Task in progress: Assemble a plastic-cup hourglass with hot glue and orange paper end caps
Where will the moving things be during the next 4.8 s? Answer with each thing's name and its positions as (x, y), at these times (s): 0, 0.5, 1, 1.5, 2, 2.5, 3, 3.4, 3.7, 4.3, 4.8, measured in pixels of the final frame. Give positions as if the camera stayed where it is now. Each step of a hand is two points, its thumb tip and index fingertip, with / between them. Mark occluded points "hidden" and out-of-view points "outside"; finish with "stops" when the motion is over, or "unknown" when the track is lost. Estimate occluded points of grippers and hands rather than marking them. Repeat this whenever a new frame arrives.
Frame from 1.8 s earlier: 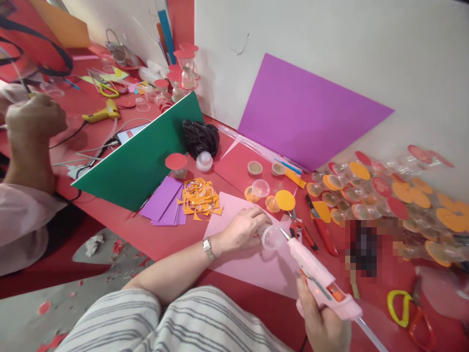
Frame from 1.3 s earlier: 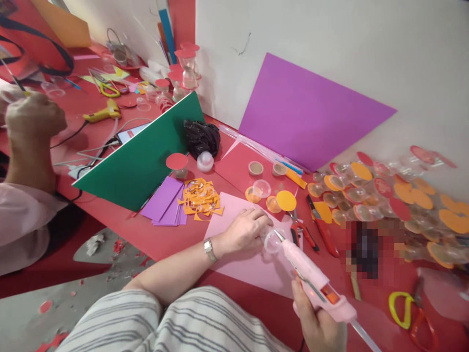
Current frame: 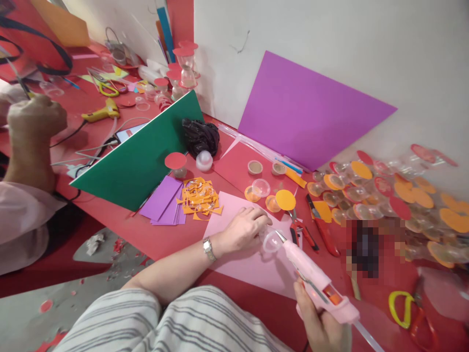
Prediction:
clear plastic-cup hourglass: (271, 242) (271, 241) (271, 242) (270, 236) (267, 229) (267, 226) (268, 226) stops
left hand: (261, 232)/(269, 227) (259, 233)/(268, 227) (262, 234)/(270, 227) (263, 232)/(271, 226) (261, 227)/(266, 221) (260, 225)/(264, 219) (261, 225)/(264, 219) (260, 226)/(264, 218) (260, 226)/(264, 219) stops
right hand: (295, 289)/(295, 270) (296, 291)/(295, 283) (295, 290)/(296, 287) (297, 289)/(297, 302) (299, 288)/(297, 285) (296, 289)/(296, 289) (297, 294)/(295, 283) (296, 291)/(294, 281) (295, 290)/(293, 286) (297, 290)/(295, 301) (298, 292)/(294, 296)

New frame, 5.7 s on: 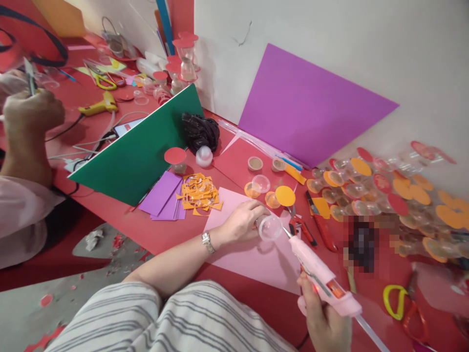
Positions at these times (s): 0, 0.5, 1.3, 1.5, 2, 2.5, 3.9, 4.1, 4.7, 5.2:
right hand: (300, 282)/(297, 282) (302, 282)/(295, 295) (301, 284)/(295, 294) (298, 282)/(294, 290) (302, 287)/(296, 281) (300, 284)/(296, 282) (300, 289)/(296, 280) (303, 287)/(296, 281) stops

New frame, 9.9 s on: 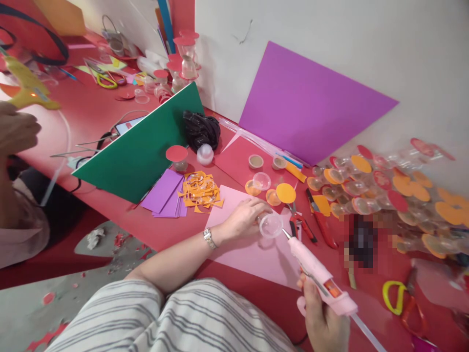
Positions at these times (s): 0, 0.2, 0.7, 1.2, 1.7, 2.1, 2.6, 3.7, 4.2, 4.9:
pink hot glue gun: (317, 275) (317, 273) (317, 271) (313, 273) (313, 274) (317, 274) (318, 272) (333, 285) (326, 292) (323, 290)
left hand: (264, 223)/(271, 215) (265, 223)/(273, 215) (263, 224)/(273, 216) (263, 223)/(271, 213) (265, 223)/(271, 213) (265, 226)/(274, 218) (265, 231)/(275, 223) (268, 231)/(272, 222) (268, 227)/(269, 220) (259, 225)/(265, 206)
right hand: (301, 285)/(299, 279) (300, 282)/(298, 282) (299, 281)/(298, 280) (297, 282)/(297, 289) (297, 283)/(297, 289) (299, 282)/(299, 287) (302, 281)/(298, 284) (323, 285)/(314, 283) (320, 293)/(305, 291) (327, 317)/(326, 310)

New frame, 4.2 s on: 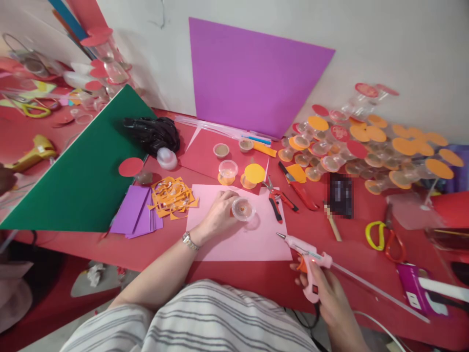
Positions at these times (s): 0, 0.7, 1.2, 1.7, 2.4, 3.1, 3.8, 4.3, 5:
orange paper square: (296, 173) (296, 173) (296, 173) (296, 173) (292, 172) (268, 189) (245, 212) stops
left hand: (247, 214)/(246, 207) (239, 214)/(240, 195) (239, 216)/(240, 193) (239, 217)/(243, 197) (231, 215)/(241, 196) (238, 189)/(237, 188) (241, 199)/(243, 198) (241, 198)/(244, 196) (231, 202)/(238, 200)
right hand: (308, 259)/(298, 260) (318, 279)/(319, 271) (296, 192)/(298, 186) (290, 177)/(297, 171) (298, 175)/(300, 175) (277, 190)/(281, 196) (254, 216)/(262, 232) (253, 216)/(263, 232) (254, 227)/(256, 213)

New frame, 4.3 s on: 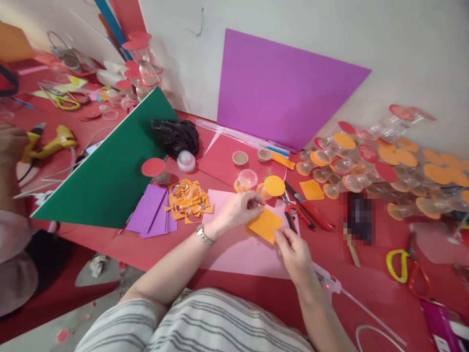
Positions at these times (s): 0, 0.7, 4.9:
orange paper square: (265, 225) (263, 223) (256, 223)
left hand: (259, 209)/(263, 207) (248, 211)/(255, 209) unknown
right hand: (272, 229)/(280, 246) (275, 242)/(277, 227) unknown

